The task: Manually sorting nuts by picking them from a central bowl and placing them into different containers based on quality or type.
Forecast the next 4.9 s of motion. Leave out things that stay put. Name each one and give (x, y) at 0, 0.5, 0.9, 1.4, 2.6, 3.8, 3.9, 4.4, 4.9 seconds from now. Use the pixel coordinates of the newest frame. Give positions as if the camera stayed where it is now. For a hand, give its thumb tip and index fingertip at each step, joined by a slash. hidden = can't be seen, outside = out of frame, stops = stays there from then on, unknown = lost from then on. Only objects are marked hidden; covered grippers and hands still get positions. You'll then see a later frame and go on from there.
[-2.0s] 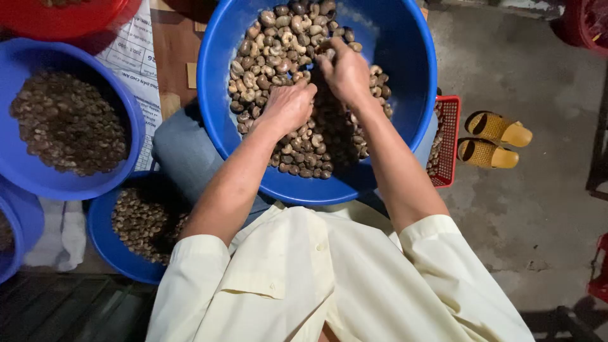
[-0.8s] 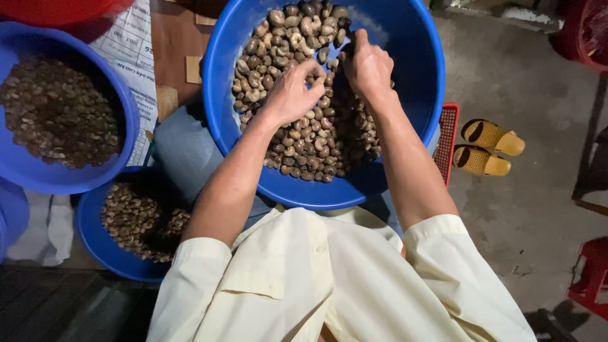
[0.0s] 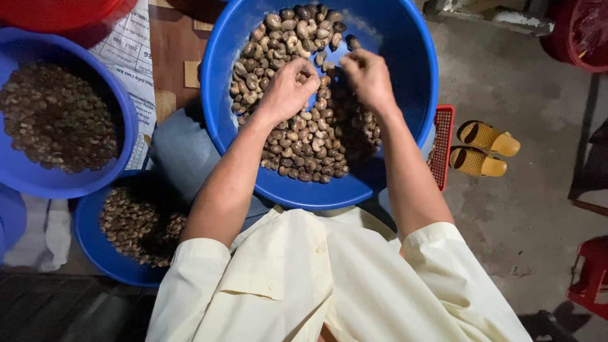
handful of cashew nuts: hidden (348, 73) (389, 81) (351, 91) (434, 161) hidden hidden hidden hidden
left hand: (315, 81)/(315, 81) (314, 74)/(295, 52) (328, 58)/(318, 49) (331, 68)/(320, 63) (292, 143)/(289, 134) (283, 138)/(279, 127) (286, 138)/(283, 130) (266, 121)/(266, 119) (272, 123)/(276, 119)
right hand: (343, 61)/(344, 62) (350, 77)/(360, 70) (408, 48)/(389, 50) (365, 58)/(346, 69) (451, 152)/(443, 153) (279, 312)/(205, 337) (296, 301)/(233, 299) (284, 157)/(277, 122) (334, 142)/(342, 106)

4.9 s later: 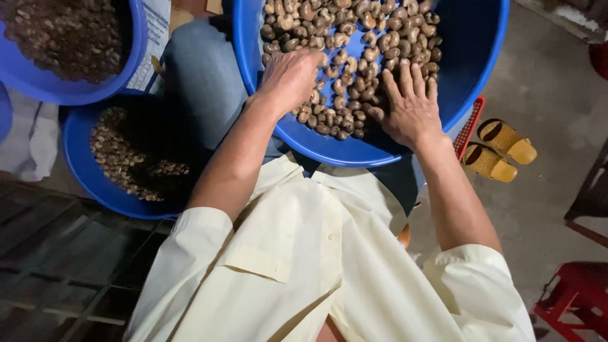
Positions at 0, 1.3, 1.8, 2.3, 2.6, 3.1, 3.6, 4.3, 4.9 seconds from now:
handful of cashew nuts: hidden hidden hidden hidden (398, 42) hidden hidden (363, 59) (393, 74)
left hand: (311, 68)/(316, 64) (351, 39)/(351, 24) (343, 15)/(358, 2) (341, 44)/(346, 34) (338, 48)/(353, 30) (345, 41)/(355, 18) (322, 58)/(316, 45) (338, 45)/(330, 39) (374, 63)/(377, 42)
right hand: (371, 107)/(389, 67) (376, 36)/(387, 1) (397, 9)/(396, 13) (373, 23)/(386, 9) (407, 20)/(402, 24) (366, 49)/(371, 45) (359, 62)/(357, 58) (371, 42)/(361, 45) (401, 48)/(391, 60)

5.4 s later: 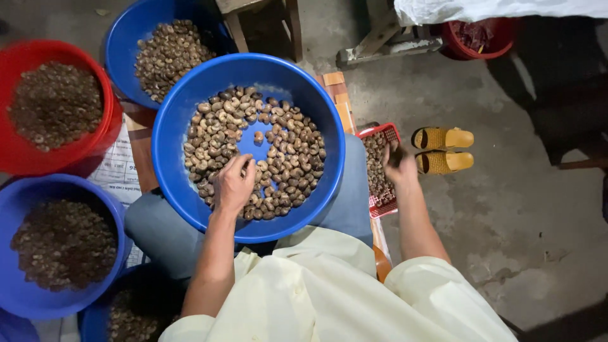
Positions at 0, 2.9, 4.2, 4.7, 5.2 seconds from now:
left hand: (253, 163)/(252, 159) (257, 170)/(256, 167) (264, 172)/(262, 170) (263, 171)/(261, 171) (260, 163)/(258, 159)

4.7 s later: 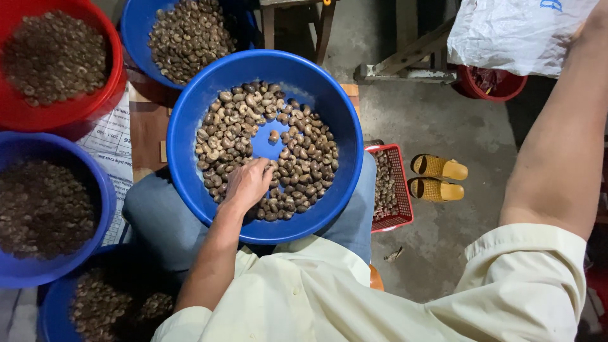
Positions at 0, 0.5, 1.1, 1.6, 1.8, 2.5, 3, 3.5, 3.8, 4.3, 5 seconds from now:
handful of cashew nuts: hidden hidden hidden hidden hidden hidden (293, 141) (288, 140) (285, 138) (280, 136) hidden
left hand: (271, 169)/(268, 168) (269, 161)/(267, 156) (235, 153)/(236, 148) (238, 156)/(238, 154) (247, 155)/(245, 153) (244, 141)/(243, 137) (247, 149)/(248, 151) (245, 133)/(251, 126) (229, 122)/(236, 133) (242, 170)/(239, 167) (249, 161)/(249, 157)

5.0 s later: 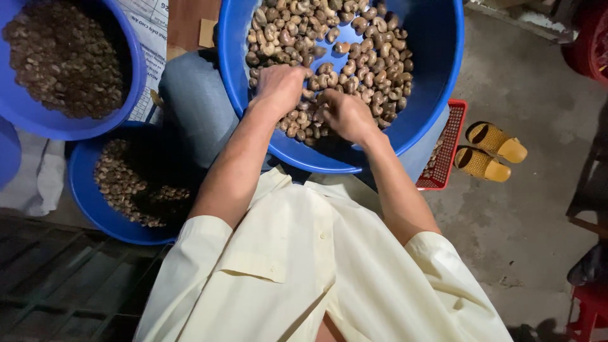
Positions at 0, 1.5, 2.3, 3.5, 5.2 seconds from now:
left hand: (301, 89)/(300, 83) (302, 40)/(315, 55) (309, 50)/(309, 51) (327, 83)/(334, 80) (329, 88)/(330, 86)
right hand: (322, 114)/(321, 103) (308, 126)/(306, 113) (305, 107)/(308, 112) (477, 156)/(463, 156) unknown

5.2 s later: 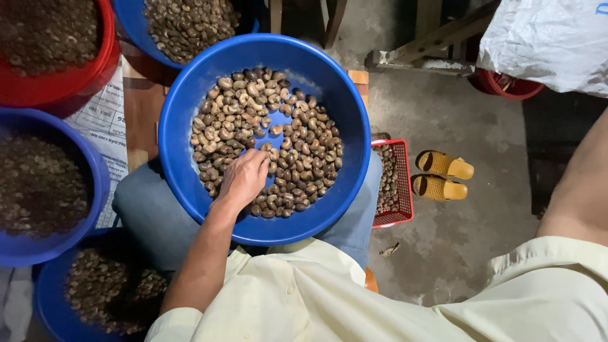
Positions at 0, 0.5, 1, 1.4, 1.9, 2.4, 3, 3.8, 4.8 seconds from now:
left hand: (266, 160)/(268, 157) (266, 160)/(267, 157) (266, 164)/(267, 160) (240, 147)/(239, 138) (235, 145)/(230, 135) (238, 146)/(235, 138) (237, 147)/(237, 141) (239, 148)/(240, 143) (242, 151)/(242, 146)

